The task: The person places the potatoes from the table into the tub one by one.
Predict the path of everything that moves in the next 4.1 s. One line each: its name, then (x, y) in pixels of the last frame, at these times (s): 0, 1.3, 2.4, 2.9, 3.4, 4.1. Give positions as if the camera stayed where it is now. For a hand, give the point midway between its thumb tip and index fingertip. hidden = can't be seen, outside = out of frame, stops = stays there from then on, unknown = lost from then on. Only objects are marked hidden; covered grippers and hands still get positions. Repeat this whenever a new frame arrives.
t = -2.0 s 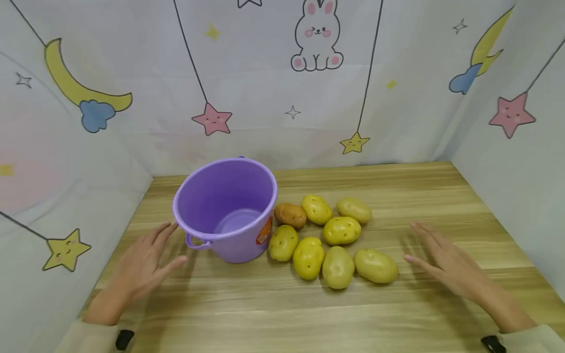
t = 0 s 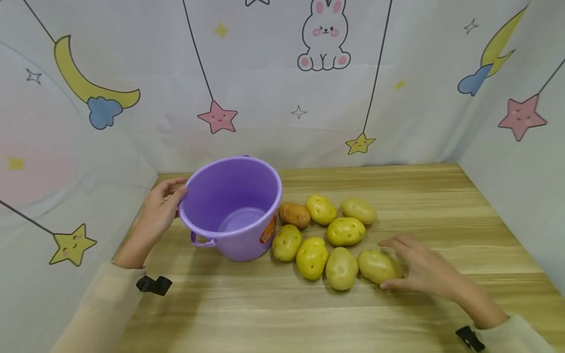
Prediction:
large pale yellow-green potato: (380, 267) (379, 266) (379, 249) (377, 237) (370, 225) (341, 209)
right hand: (372, 262) (365, 264) (366, 250) (364, 237) (358, 226) (330, 207)

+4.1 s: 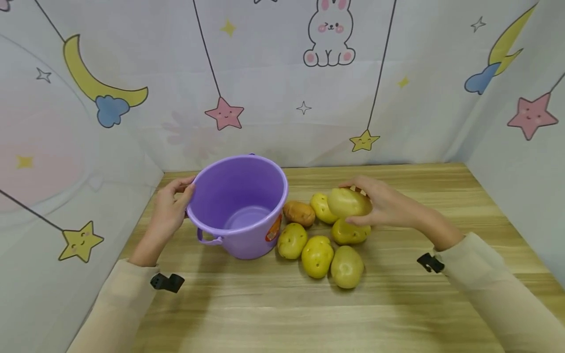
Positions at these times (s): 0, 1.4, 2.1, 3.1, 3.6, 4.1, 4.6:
large pale yellow-green potato: (349, 204) (292, 168) (259, 183) (244, 216) stops
right hand: (338, 203) (282, 171) (251, 184) (248, 182) (254, 182) (265, 179) (285, 175)

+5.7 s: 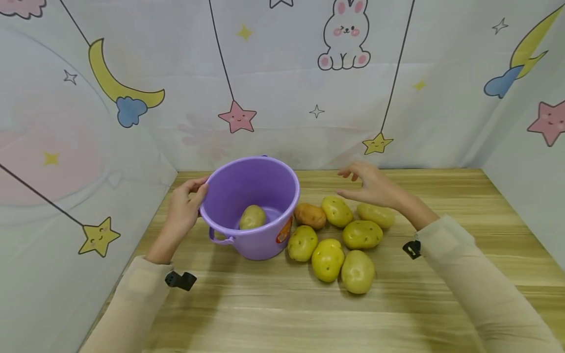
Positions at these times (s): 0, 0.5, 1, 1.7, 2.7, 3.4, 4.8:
pale yellow oblong potato: (375, 215) (375, 215) (375, 215) (373, 211) (373, 211) (373, 207) (352, 187)
right hand: (332, 184) (346, 187) (358, 195) (359, 204) (359, 205) (359, 200) (337, 182)

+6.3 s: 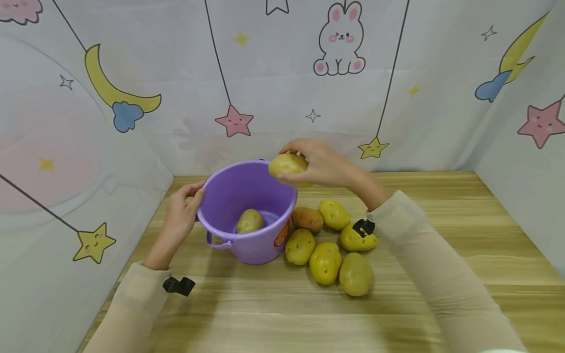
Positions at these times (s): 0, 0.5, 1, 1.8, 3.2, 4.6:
pale yellow oblong potato: (289, 168) (272, 176) (267, 178) (269, 222) stops
right hand: (276, 168) (259, 175) (255, 179) (264, 176) (304, 183) (335, 215)

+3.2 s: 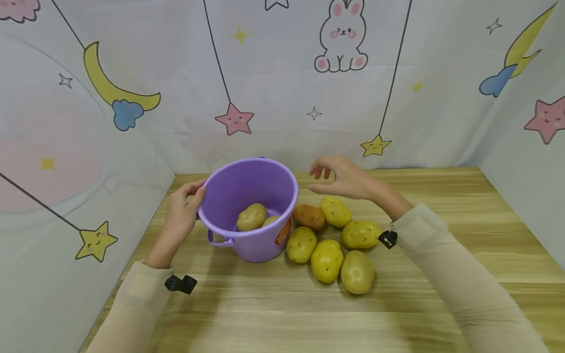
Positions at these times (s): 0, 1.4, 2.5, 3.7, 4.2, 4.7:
right hand: (305, 182) (336, 214) (344, 236) stops

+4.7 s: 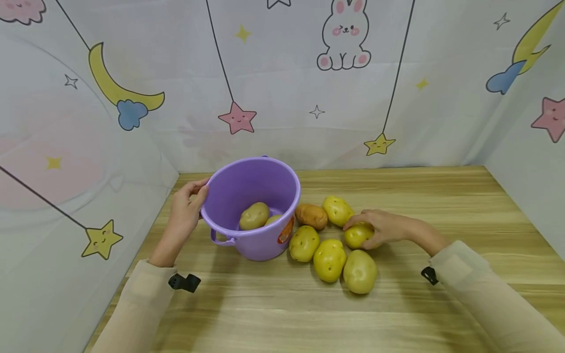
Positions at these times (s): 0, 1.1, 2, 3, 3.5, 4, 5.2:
bright yellow spotted potato: (362, 235) (366, 224) (353, 201) (316, 174) (288, 179) (277, 184) (270, 212)
right hand: (348, 237) (352, 225) (338, 203) (301, 180) (276, 184) (265, 189) (265, 177)

